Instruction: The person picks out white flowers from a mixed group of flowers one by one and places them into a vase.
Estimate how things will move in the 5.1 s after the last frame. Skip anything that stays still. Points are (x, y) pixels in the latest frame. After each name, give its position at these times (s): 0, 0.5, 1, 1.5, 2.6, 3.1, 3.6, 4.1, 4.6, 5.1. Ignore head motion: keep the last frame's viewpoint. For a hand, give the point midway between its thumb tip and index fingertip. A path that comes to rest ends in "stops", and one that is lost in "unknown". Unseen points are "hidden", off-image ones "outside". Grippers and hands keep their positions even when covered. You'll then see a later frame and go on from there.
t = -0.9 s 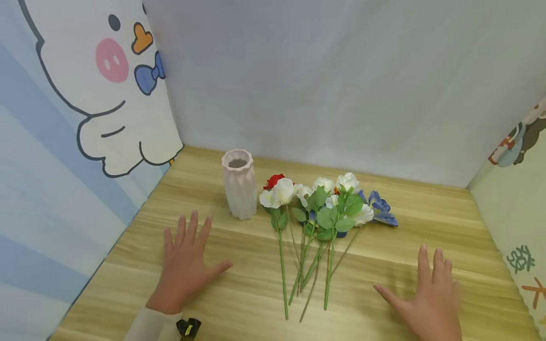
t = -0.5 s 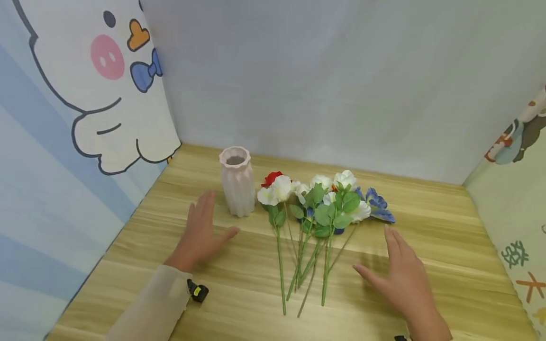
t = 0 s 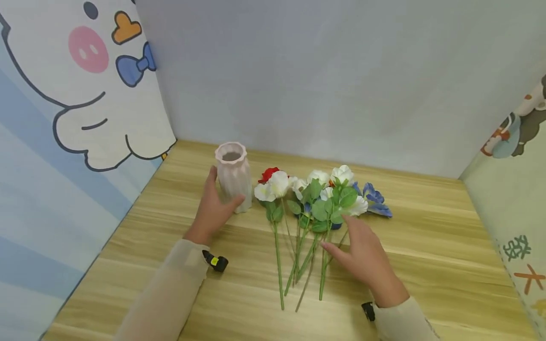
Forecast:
white iris flower: (273, 188) (273, 188) (273, 188) (274, 187) (281, 166) (289, 140) (298, 99) (310, 83) (311, 70) (311, 79)
left hand: (229, 178) (234, 167) stops
right hand: (326, 224) (293, 213) (280, 205) (278, 209) (277, 190) (278, 169) (274, 129) (276, 111) stops

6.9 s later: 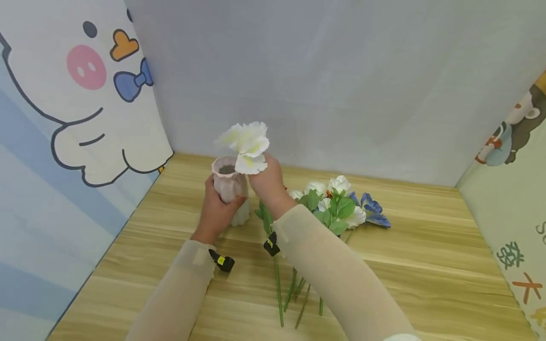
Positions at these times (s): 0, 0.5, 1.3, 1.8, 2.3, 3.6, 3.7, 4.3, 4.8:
white iris flower: (247, 146) (219, 157) stops
white rose with leafy stem: (340, 188) (340, 188) (340, 188) (340, 188) (340, 188) (341, 184) (340, 180) (342, 170) (352, 156)
right hand: (243, 158) (242, 162) (286, 174) (319, 196) (336, 210) (320, 236) (321, 232) (321, 226) (321, 219)

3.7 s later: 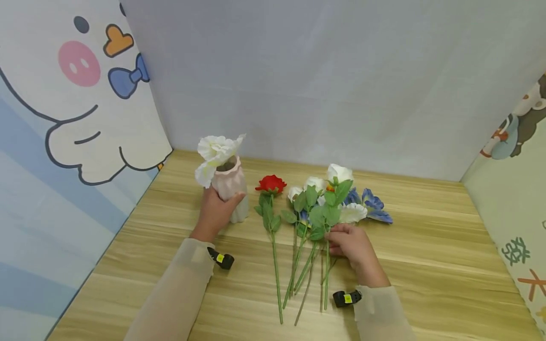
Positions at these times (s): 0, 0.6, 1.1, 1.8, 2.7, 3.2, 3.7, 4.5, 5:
white rose with leafy stem: (340, 176) (341, 166) (352, 153) (372, 160) (406, 162) (402, 162) (390, 140) (362, 114) (330, 101)
right hand: (321, 229) (321, 223) (321, 216) (304, 203) (312, 170) (310, 155) (294, 146) (271, 139) (251, 140)

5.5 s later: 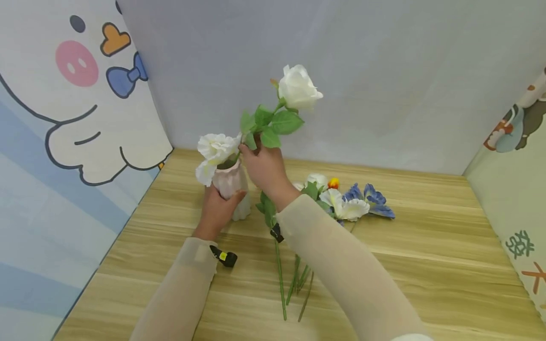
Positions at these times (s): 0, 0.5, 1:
white rose with leafy stem: (297, 90) (290, 85) (284, 80)
right hand: (241, 139) (247, 135) (245, 126)

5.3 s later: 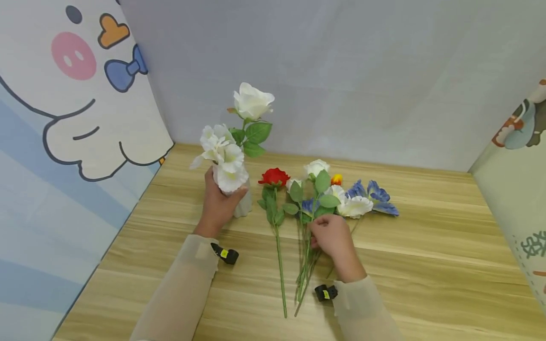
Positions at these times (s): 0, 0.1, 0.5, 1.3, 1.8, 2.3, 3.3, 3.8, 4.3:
white rose with leafy stem: (317, 170) (317, 169) (322, 158) (335, 146) (334, 139) (348, 117) (407, 98) (426, 109) (417, 127)
right hand: (304, 222) (304, 222) (308, 214) (305, 205) (295, 199) (290, 180) (310, 136) (326, 125) (324, 131)

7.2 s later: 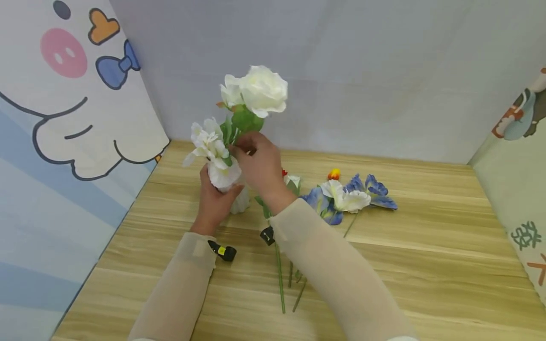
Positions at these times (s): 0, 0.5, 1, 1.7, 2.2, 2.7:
white rose with leafy stem: (263, 92) (257, 101) (250, 111) (247, 104) stops
right hand: (232, 147) (235, 146) (231, 150) (237, 149) (248, 153) (289, 174)

